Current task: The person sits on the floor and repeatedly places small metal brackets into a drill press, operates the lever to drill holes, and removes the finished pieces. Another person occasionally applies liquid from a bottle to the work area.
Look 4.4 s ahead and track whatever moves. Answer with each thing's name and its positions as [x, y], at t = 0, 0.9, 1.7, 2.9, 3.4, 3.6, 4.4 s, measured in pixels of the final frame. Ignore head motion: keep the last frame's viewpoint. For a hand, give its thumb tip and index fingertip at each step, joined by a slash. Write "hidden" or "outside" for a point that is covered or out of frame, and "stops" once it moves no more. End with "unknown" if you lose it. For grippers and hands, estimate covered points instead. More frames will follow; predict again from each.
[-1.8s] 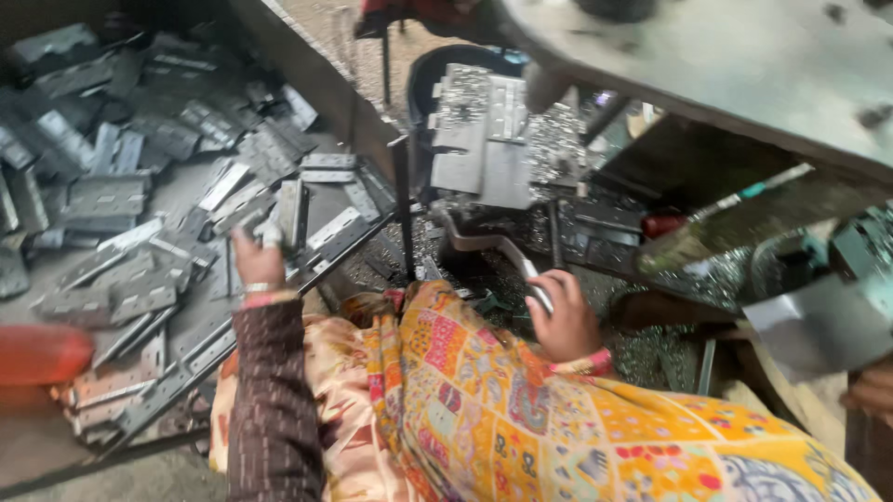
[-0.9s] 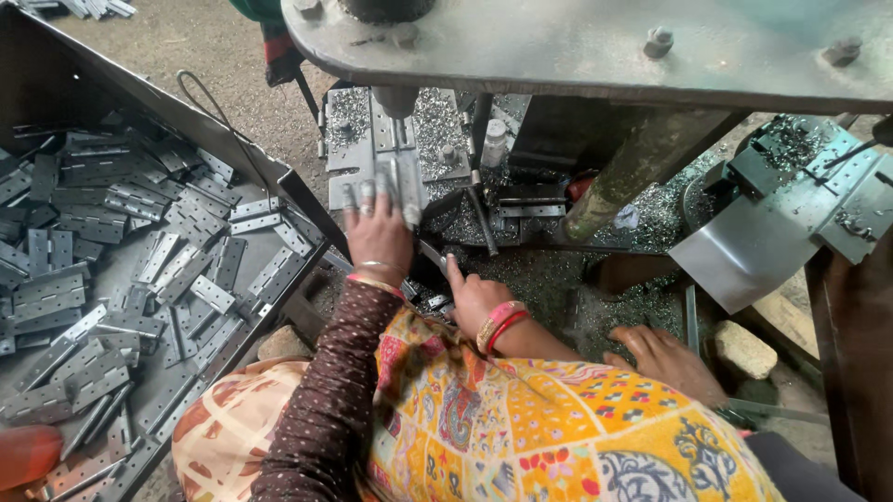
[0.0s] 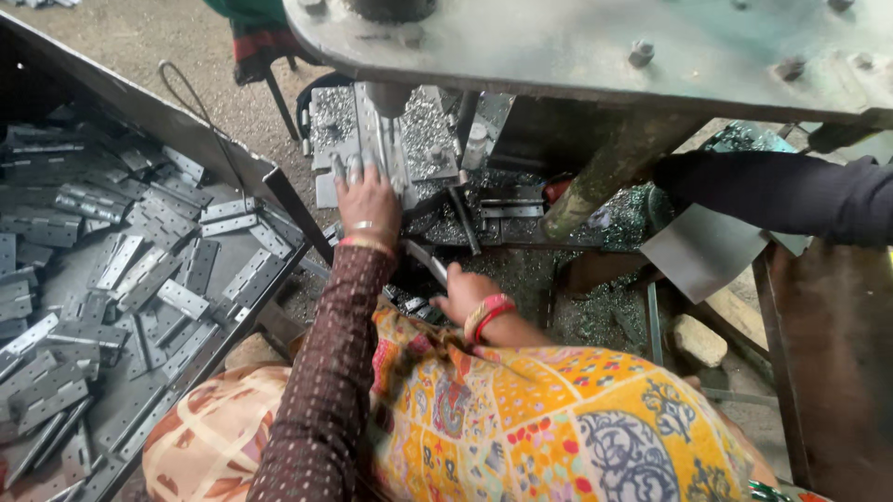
small steel hinge: [382, 156] [384, 139] [373, 135] [386, 163] [387, 185] [386, 174] [383, 160]
left hand: [386, 192]/[380, 177] [388, 187]/[382, 175] [382, 185]/[372, 186] [383, 161]/[375, 162] [384, 219]/[375, 188] [392, 201]/[381, 176] [391, 192]/[382, 181]
right hand: [438, 305]/[457, 285] [445, 307]/[462, 300] [432, 305]/[453, 288] [448, 281]/[457, 256] [447, 281]/[454, 260] [448, 282]/[455, 260] [444, 301]/[461, 284]

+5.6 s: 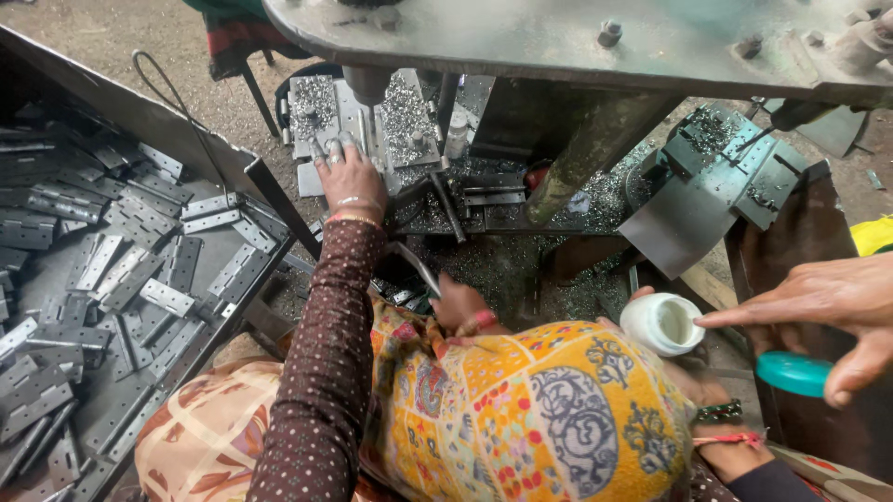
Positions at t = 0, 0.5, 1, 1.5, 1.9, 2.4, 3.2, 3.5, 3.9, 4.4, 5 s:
bent metal lever handle: [407, 255] [414, 248] [417, 247] [474, 258] [422, 254] [403, 257] [398, 251] [426, 234] [419, 238] [386, 231] [447, 241]
small steel hinge: [361, 131] [371, 119] [333, 117] [343, 131] [346, 117] [358, 120] stops
left hand: [370, 178]/[362, 163] [367, 167]/[359, 157] [312, 166]/[298, 156] [311, 170]/[308, 155] [346, 172]/[337, 162] [349, 155]/[349, 137] [429, 251]/[417, 235] [422, 244]/[410, 238] [413, 259]/[405, 244] [430, 253]/[424, 250] [318, 248]/[314, 242]
right hand: [430, 299]/[443, 285] [434, 295]/[453, 283] [632, 307]/[596, 300] [677, 411]/[667, 394] [435, 305]/[447, 295] [422, 293]/[434, 283] [579, 364]/[600, 356] [607, 369]/[623, 350] [604, 350]/[618, 331] [579, 345]/[596, 334] [537, 279]/[545, 262]

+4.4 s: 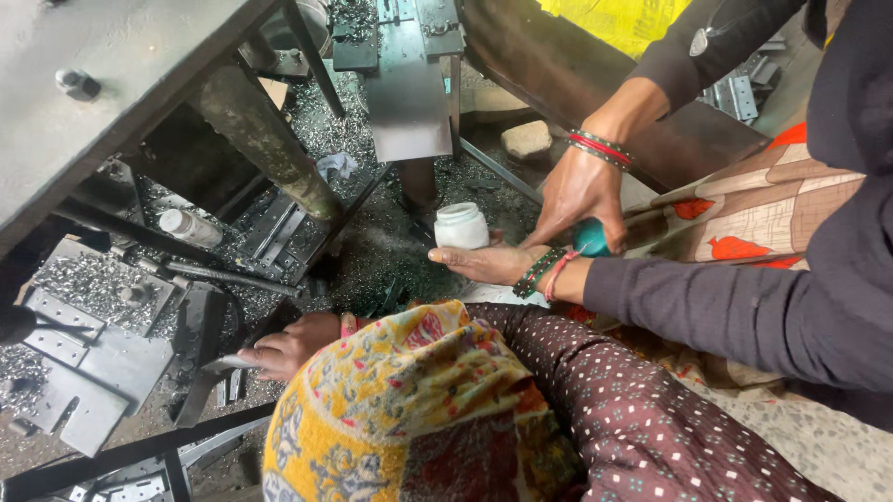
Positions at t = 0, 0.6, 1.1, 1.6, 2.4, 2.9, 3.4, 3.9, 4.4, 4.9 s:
bent metal lever handle: [223, 364] [271, 318] [217, 358] [217, 363] [224, 357] [222, 357] [226, 361] [229, 361] [245, 345] [240, 346]
small steel hinge: hidden hidden hidden hidden hidden hidden outside outside [267, 371] [286, 375]
left hand: [281, 333]/[278, 334] [202, 428]/[197, 425] outside outside outside outside outside outside [284, 394]/[259, 388] [300, 408]/[274, 387]
right hand: [469, 256]/[469, 236] [368, 264]/[359, 244] [289, 340]/[265, 329] [291, 342]/[270, 335] [292, 338]/[274, 334] [288, 339]/[274, 335] [288, 345]/[275, 338] [293, 359]/[288, 362] [281, 367]/[275, 350] [279, 381]/[279, 355]

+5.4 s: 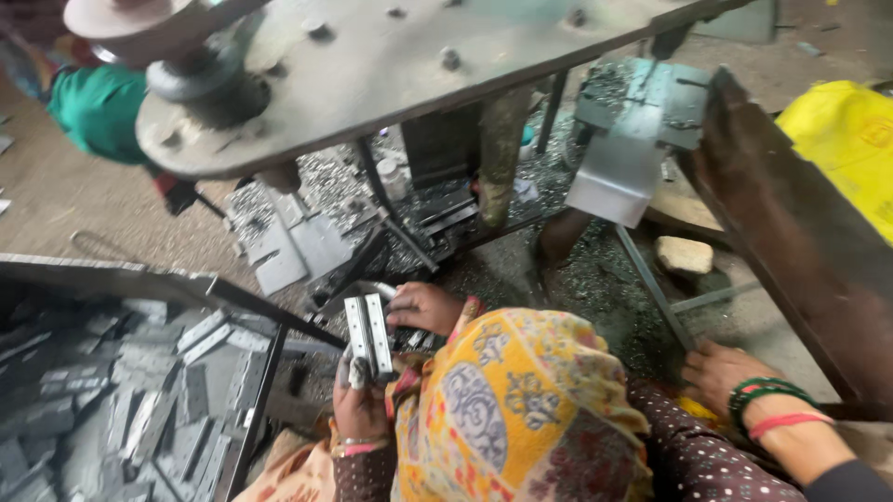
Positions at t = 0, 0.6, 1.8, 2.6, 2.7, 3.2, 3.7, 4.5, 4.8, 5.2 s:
bent metal lever handle: [377, 289] [363, 291] [377, 297] [388, 317] [385, 309] [382, 310] [379, 303] stops
small steel hinge: [368, 335] [314, 245] [300, 222] [301, 222] [296, 217] [297, 212] [293, 207] [302, 225] [327, 252] [308, 236]
left hand: [358, 369]/[357, 344] [338, 297]/[298, 290] [323, 252]/[304, 238] [317, 252]/[304, 239] [318, 250]/[304, 235] [308, 242]/[299, 229] [304, 231]/[294, 222] [326, 262]/[312, 245] [330, 282]/[320, 264] [312, 246]/[299, 241]
right hand: [390, 324]/[387, 320] [387, 320]/[377, 311] [406, 331]/[419, 311] [419, 347]/[432, 331] [418, 343]/[429, 326] [415, 343]/[427, 327] [410, 336]/[423, 322] [397, 316]/[404, 299] stops

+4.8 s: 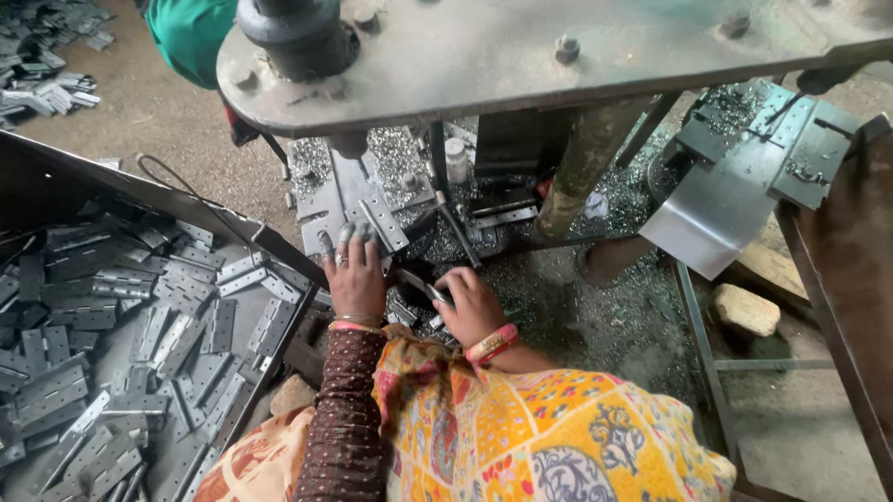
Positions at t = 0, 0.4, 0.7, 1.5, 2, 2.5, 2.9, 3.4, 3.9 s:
bent metal lever handle: [414, 280] [419, 281] [415, 281] [413, 274] [415, 283] [416, 287] [419, 294] [418, 288] [394, 283]
small steel hinge: [382, 223] [367, 203] [357, 214] [359, 189] [358, 189] [357, 186] [353, 180] [350, 166] [346, 161]
left hand: [377, 252]/[371, 232] [367, 213]/[355, 204] [374, 244]/[344, 224] [363, 224]/[352, 207] [365, 220]/[353, 205] [361, 226]/[354, 208] [367, 216]/[350, 198] [358, 206]/[351, 198] [265, 321]/[249, 306]
right hand: [437, 303]/[442, 286] [439, 308]/[444, 292] [439, 310]/[445, 294] [432, 317]/[448, 292] [439, 326]/[455, 305] [441, 330]/[457, 311] [444, 333]/[459, 319] [448, 330]/[460, 313] [422, 298]/[423, 283]

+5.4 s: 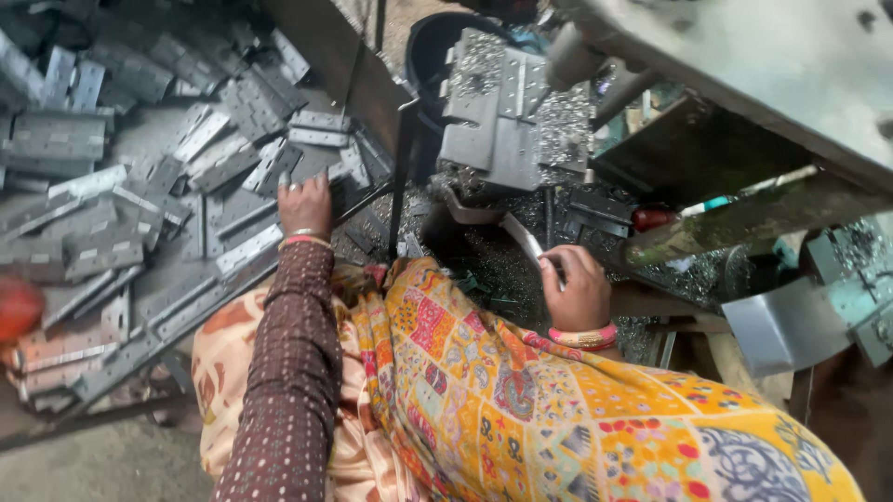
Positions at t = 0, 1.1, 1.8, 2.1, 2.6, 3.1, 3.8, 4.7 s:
bent metal lever handle: [515, 229] [517, 227] [502, 239] [501, 250] [504, 246] [507, 237] [534, 237] [530, 243]
small steel hinge: [315, 167] [520, 152] [515, 128] [515, 121] [518, 108] [525, 97] [524, 172] [508, 155]
left hand: [317, 186]/[319, 169] [507, 191]/[511, 149] [493, 165]/[502, 138] [505, 161]/[502, 135] [502, 153]/[499, 135] [507, 134]/[507, 118] [508, 205]/[504, 179] [490, 188]/[501, 151]
right hand: [544, 260]/[545, 257] [517, 279]/[538, 242] [505, 289]/[528, 273] [506, 301]/[521, 294] [505, 294]/[525, 286] [506, 287]/[528, 278] [543, 262]/[568, 243] [543, 264]/[559, 246]

